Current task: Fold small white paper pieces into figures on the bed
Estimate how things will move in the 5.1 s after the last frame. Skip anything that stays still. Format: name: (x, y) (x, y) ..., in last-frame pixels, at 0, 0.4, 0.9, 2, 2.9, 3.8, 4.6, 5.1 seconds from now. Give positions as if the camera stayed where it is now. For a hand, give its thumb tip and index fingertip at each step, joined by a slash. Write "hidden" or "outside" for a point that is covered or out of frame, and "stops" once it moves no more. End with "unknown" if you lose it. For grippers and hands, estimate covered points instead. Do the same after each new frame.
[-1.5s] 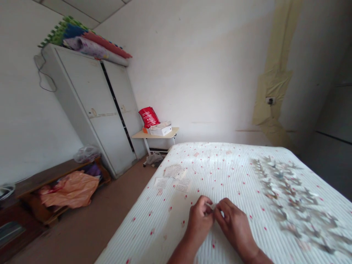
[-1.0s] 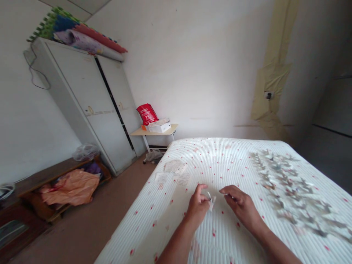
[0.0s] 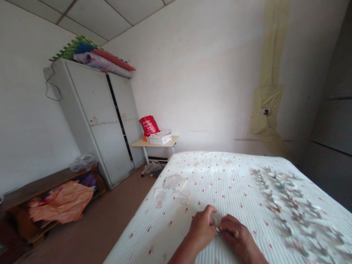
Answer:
left hand: (212, 227)/(216, 214) (208, 229)/(213, 218) (209, 234)/(217, 234) (207, 229)/(214, 231) (208, 232)/(213, 228) (207, 230)/(212, 228) (207, 228)/(212, 221) (204, 229)/(210, 227)
right hand: (222, 229)/(219, 236) (220, 229)/(220, 238) (222, 231)/(218, 240) (220, 236)/(215, 235) (224, 232)/(218, 231) (219, 231)/(220, 237) (219, 231)/(221, 240) (227, 229)/(219, 227)

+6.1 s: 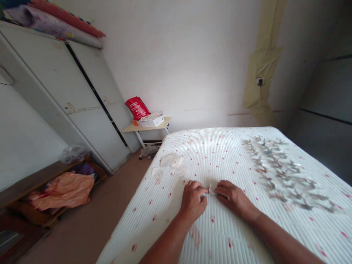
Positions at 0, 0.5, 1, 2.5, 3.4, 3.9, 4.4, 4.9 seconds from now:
right hand: (220, 194)/(216, 197) (219, 194)/(218, 197) (217, 194)/(218, 198) (218, 193)/(219, 197) (220, 190)/(220, 195) (221, 193)/(222, 200) (217, 190)/(220, 199) (222, 194)/(219, 190)

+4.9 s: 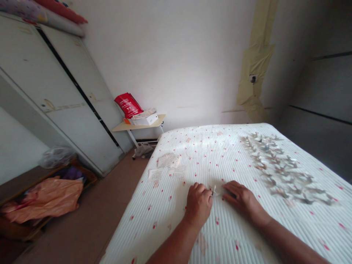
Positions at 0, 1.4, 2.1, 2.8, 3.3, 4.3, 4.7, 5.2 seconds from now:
left hand: (209, 196)/(212, 197) (201, 197)/(205, 195) (205, 196)/(210, 195) (205, 196)/(209, 199) (206, 196)/(209, 198) (202, 197)/(209, 198) (199, 195)/(207, 195) (203, 195)/(207, 196)
right hand: (224, 193)/(221, 189) (217, 197)/(217, 201) (216, 196)/(216, 201) (216, 197)/(217, 202) (216, 198)/(217, 202) (224, 192)/(218, 193) (226, 195)/(215, 193) (220, 192)/(219, 198)

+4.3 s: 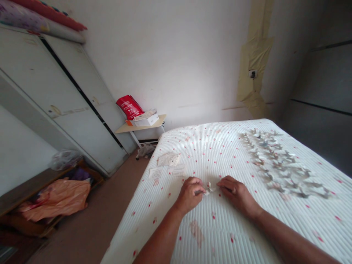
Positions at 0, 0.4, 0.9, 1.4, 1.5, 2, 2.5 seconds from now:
right hand: (221, 188)/(216, 190) (223, 191)/(213, 189) (218, 188)/(217, 194) (221, 190)/(218, 192) (222, 189)/(218, 190) (208, 192)/(211, 189) (207, 190)/(209, 187)

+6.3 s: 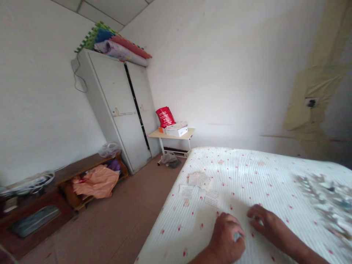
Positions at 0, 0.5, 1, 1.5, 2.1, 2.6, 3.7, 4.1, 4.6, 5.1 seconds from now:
white printed paper square: (211, 199) (211, 199) (211, 199) (212, 198) (214, 197) (213, 195) (213, 195) (212, 194) (209, 192) (210, 191)
left hand: (239, 239)/(245, 238) (224, 226)/(231, 228) (213, 213)/(220, 211) (218, 211)/(215, 202) (212, 204)/(214, 207) (209, 201)/(212, 205) (207, 199)/(209, 202) (210, 198)/(209, 202) (207, 197)/(208, 202) (208, 193)/(206, 202)
right hand: (254, 217)/(250, 220) (252, 239)/(246, 229) (254, 233)/(245, 226) (253, 234)/(244, 228) (255, 234)/(246, 227) (254, 233)/(246, 229) (254, 230)/(246, 228) stops

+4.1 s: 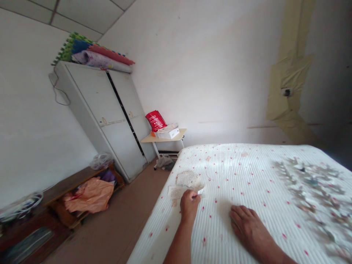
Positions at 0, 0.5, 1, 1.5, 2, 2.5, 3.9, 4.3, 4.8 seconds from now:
white printed paper square: (200, 191) (197, 190) (198, 188) (194, 188) (194, 187) (194, 188) (200, 198) stops
left hand: (198, 196)/(197, 199) (195, 194)/(197, 199) (195, 191)/(194, 200) (191, 189)/(194, 192) (189, 190)/(191, 188) (189, 191)/(192, 188) (196, 201)/(198, 198) (196, 200)/(198, 198) (196, 195)/(196, 188)

